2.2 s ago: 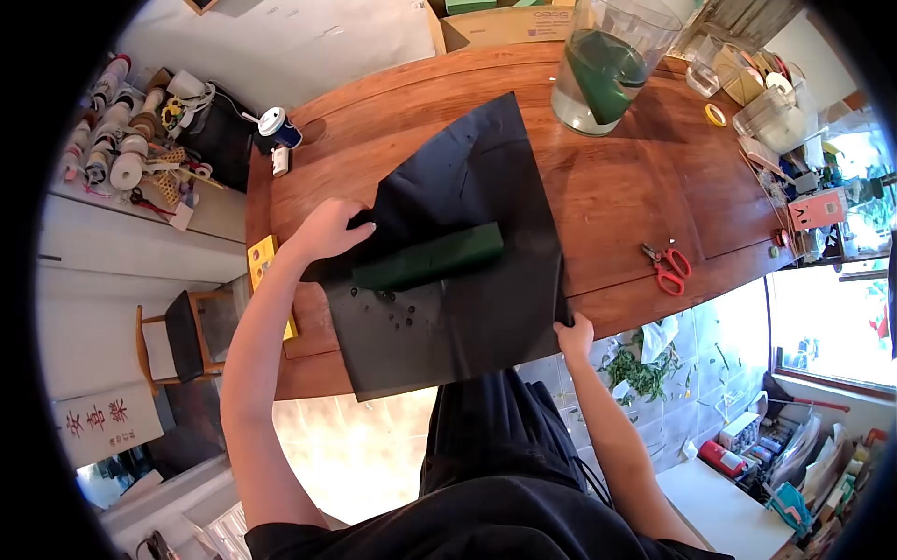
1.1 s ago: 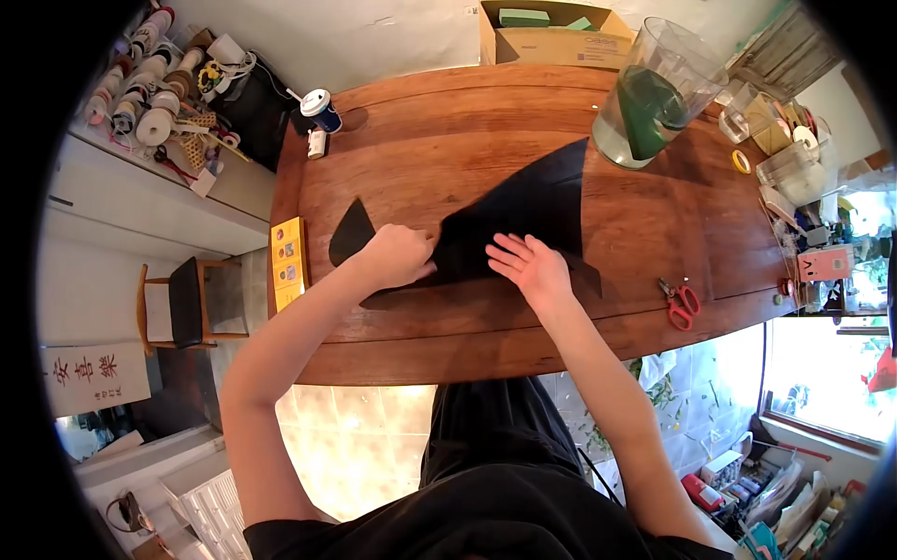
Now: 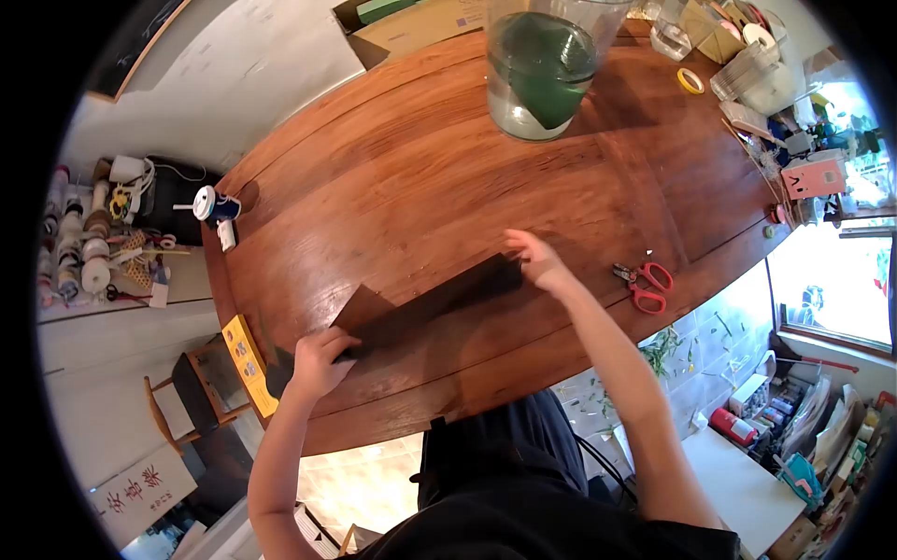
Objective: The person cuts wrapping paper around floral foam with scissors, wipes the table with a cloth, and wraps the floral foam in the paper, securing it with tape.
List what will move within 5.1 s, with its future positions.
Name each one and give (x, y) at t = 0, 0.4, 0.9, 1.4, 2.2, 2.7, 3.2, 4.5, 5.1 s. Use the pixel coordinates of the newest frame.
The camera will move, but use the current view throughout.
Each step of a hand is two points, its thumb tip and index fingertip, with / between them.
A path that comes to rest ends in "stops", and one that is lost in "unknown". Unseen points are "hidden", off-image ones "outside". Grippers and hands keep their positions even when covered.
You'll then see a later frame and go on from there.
black wrapping paper sheet: (413, 311) (438, 311) (437, 324) (422, 317) (421, 298) (421, 290) (405, 280) (418, 326) (415, 307)
left hand: (351, 360)/(355, 344) (350, 361)/(356, 342) (345, 359)/(353, 343) (342, 357)/(349, 341) (354, 350)/(345, 344) (355, 350)/(347, 342) (349, 354)/(345, 345) (346, 358)/(355, 340) (335, 368)/(327, 341)
right hand: (510, 262)/(506, 246) (494, 271)/(495, 265) (483, 269)/(474, 269) (460, 266)/(447, 265) (469, 337)/(471, 295) (475, 338)/(467, 315) (460, 287)/(452, 278) (458, 304)/(459, 284) (469, 328)/(477, 313)

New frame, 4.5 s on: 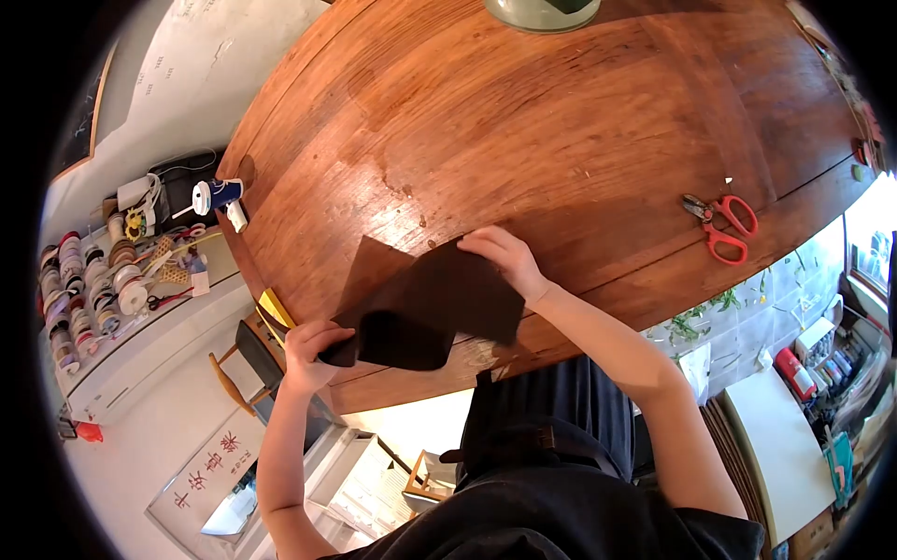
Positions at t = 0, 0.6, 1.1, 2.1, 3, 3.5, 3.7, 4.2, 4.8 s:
black wrapping paper sheet: (421, 301) (412, 281) (402, 282) (426, 290) (397, 249) (437, 290) (427, 300) (381, 284) (346, 272)
long green floral foam block: hidden (418, 280) (397, 294) (414, 287) hidden hidden hidden (388, 302) (380, 304)
left hand: (343, 350)/(346, 332) (333, 364)/(322, 333) (381, 220)/(402, 225) (430, 216)/(443, 206) (420, 206)/(445, 219) (433, 210)/(458, 227) (404, 205)/(437, 214) (363, 401)/(364, 392) (330, 364)/(332, 339)
right hand: (473, 263)/(469, 238) (483, 300)/(494, 277) (488, 298)/(472, 276) (493, 306)/(481, 291) (470, 250)/(483, 232) (479, 273)/(477, 262) (477, 280)/(481, 272) (478, 276)/(479, 264) (490, 274)/(491, 257)

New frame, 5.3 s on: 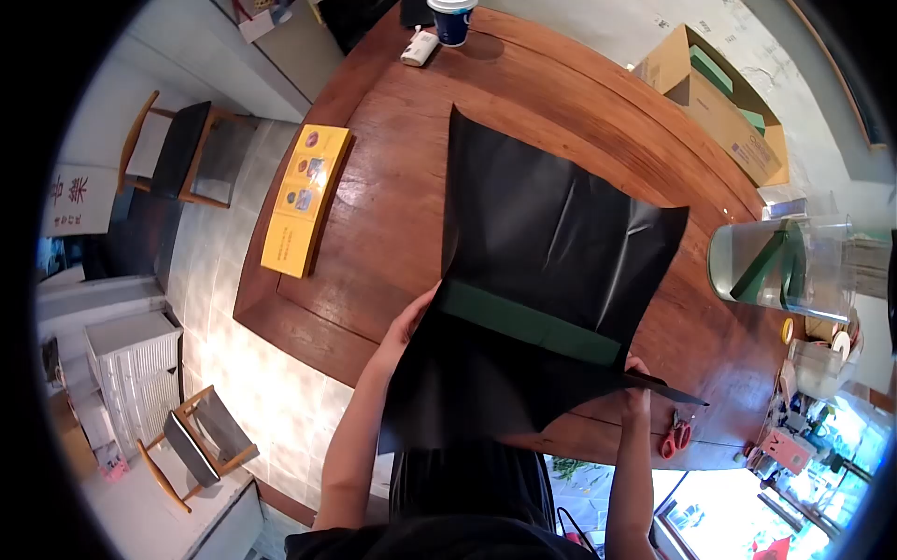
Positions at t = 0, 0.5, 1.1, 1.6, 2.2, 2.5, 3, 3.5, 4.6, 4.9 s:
black wrapping paper sheet: (540, 287) (542, 279) (548, 256) (510, 263) (491, 263) (466, 252) (499, 245) (516, 248) (508, 265) (479, 265)
left hand: (437, 333)/(441, 287) (411, 302)/(422, 293) (402, 304)/(423, 303) (421, 306)/(434, 292) (424, 310)/(430, 294) stops
right hand: (624, 380)/(624, 373) (645, 361)/(632, 360) (769, 327)/(761, 297) (507, 152)/(511, 109) (501, 152)/(497, 124) (490, 155)/(480, 137) (613, 221)/(610, 193) (689, 326)/(682, 299) (569, 219)/(553, 227) (457, 252)/(445, 273)

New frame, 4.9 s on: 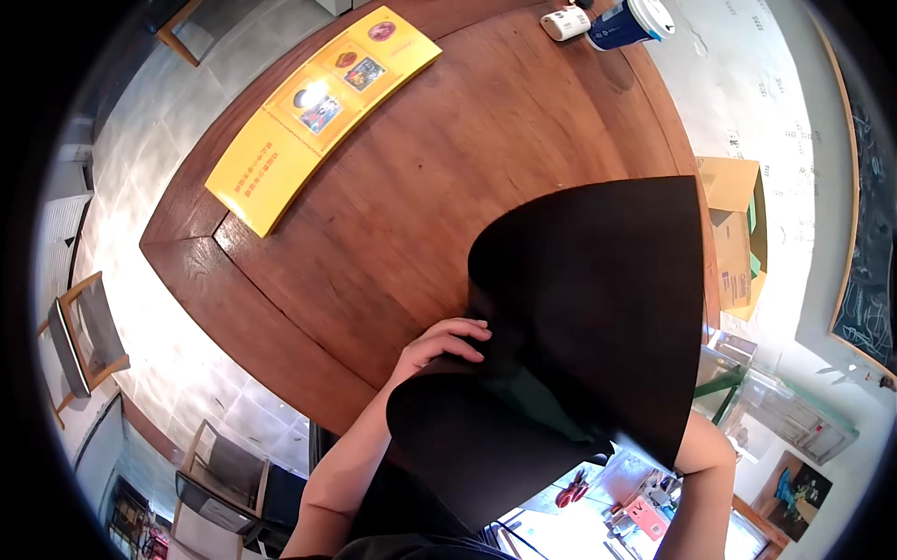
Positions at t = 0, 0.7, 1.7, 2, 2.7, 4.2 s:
black wrapping paper sheet: (561, 357) (519, 425) (474, 438) (505, 407) (509, 338) (502, 345)
long green floral foam block: (537, 399) hidden hidden (528, 403) (515, 359) (515, 359)
small green tape roll: hidden hidden hidden hidden (612, 517) (455, 538)
left hand: (473, 377)/(481, 358) (438, 382)/(437, 359) (466, 386)/(467, 371) (475, 372)/(476, 352) (420, 339)/(401, 321) outside
right hand: (541, 329)/(493, 331) (491, 346)/(461, 350) (622, 363)/(594, 359) (692, 469)/(684, 461) (596, 521)/(605, 519) outside

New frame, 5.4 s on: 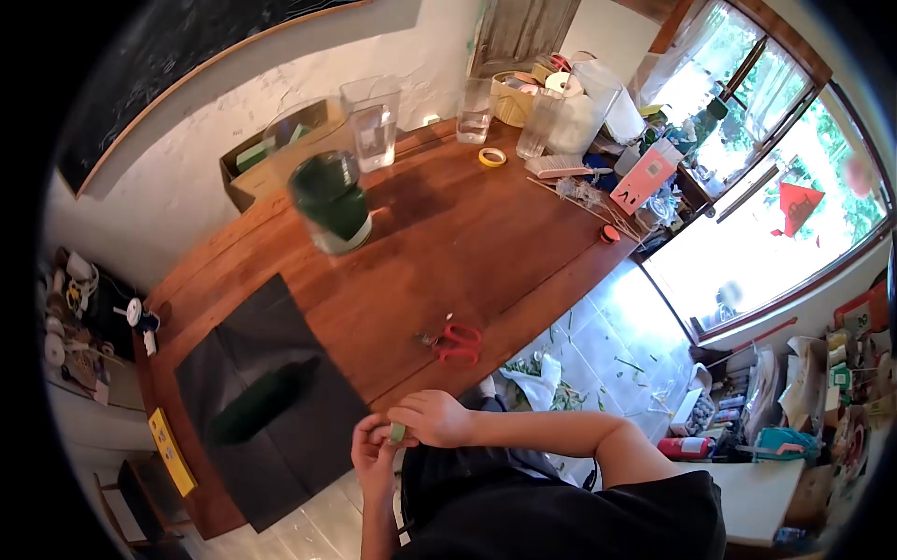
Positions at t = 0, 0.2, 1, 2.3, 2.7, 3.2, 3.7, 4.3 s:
small green tape roll: (398, 431) (466, 329) (522, 270) stops
black-handled scissors: hidden hidden hidden (505, 290) (447, 418) (395, 387) (376, 386) (374, 387)
left hand: (393, 432)/(388, 423) (460, 344)/(460, 342) (504, 283)/(506, 288) (336, 465)/(351, 472) (351, 463)/(358, 463) (368, 441)/(390, 447) (364, 432)/(370, 432) (366, 424)/(374, 424)
right hand: (403, 431)/(394, 416) (473, 328)/(468, 313) (585, 197)/(596, 185) (512, 301)/(505, 307) (458, 425)/(456, 424) (396, 382)/(408, 393) (381, 384)/(390, 390) (383, 387)/(387, 389)

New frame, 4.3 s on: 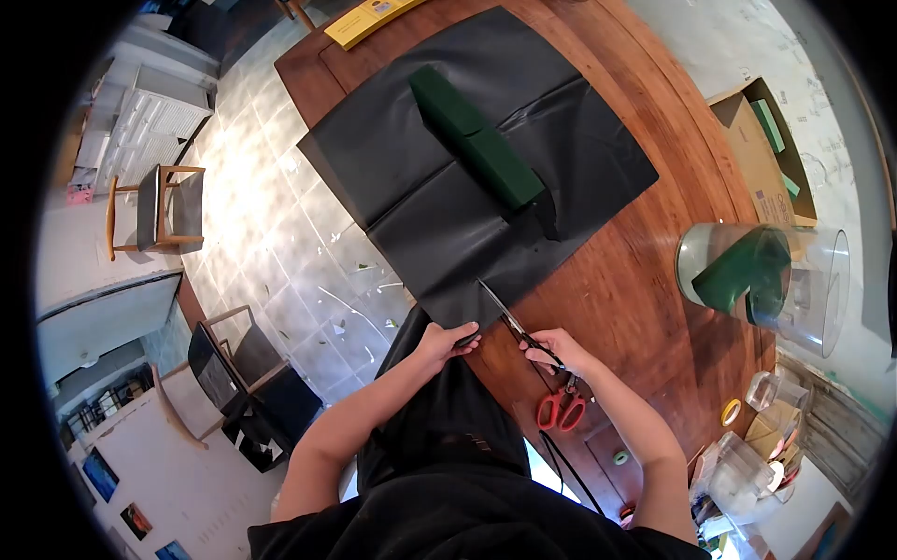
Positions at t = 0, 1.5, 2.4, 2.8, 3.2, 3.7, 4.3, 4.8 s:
black wrapping paper sheet: (476, 161) (470, 163) (468, 166) (474, 159) (496, 145) (496, 145) (496, 145) (494, 153)
black-handled scissors: (523, 335) (508, 311) (458, 252) (404, 195) (346, 126) (588, 310) (659, 276) (653, 253)
narrow black paper strip: hidden hidden hidden hidden (401, 227) (600, 394) (679, 329) (679, 329)
left hand: (476, 325)/(475, 329) (478, 325)/(479, 327) (480, 327)/(479, 327) (482, 329)/(480, 329) (479, 335)/(481, 328) (562, 432)/(560, 422) (616, 281)/(614, 241) (605, 250)/(610, 218)
right hand: (524, 353)/(521, 348) (508, 329)/(507, 324) (448, 265)/(452, 269) (390, 206)/(410, 219) (331, 142)/(356, 147) (602, 342)/(600, 316) (658, 292)/(658, 299) (658, 264)/(653, 275)

